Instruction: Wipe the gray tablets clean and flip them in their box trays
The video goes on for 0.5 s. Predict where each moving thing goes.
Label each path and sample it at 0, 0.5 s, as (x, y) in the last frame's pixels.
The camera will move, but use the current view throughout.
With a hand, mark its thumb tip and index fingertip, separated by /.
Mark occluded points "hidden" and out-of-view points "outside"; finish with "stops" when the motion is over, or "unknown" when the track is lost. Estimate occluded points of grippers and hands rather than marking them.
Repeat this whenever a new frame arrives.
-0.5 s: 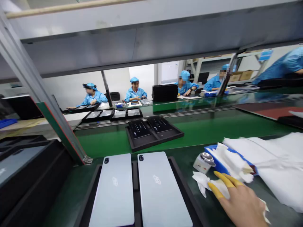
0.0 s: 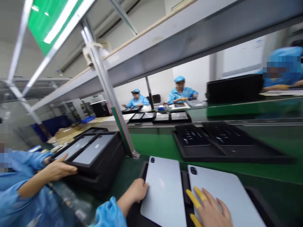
left hand: (150, 181)/(146, 188) (154, 175)/(146, 180)
right hand: (199, 212)/(188, 198) (219, 223)/(195, 194)

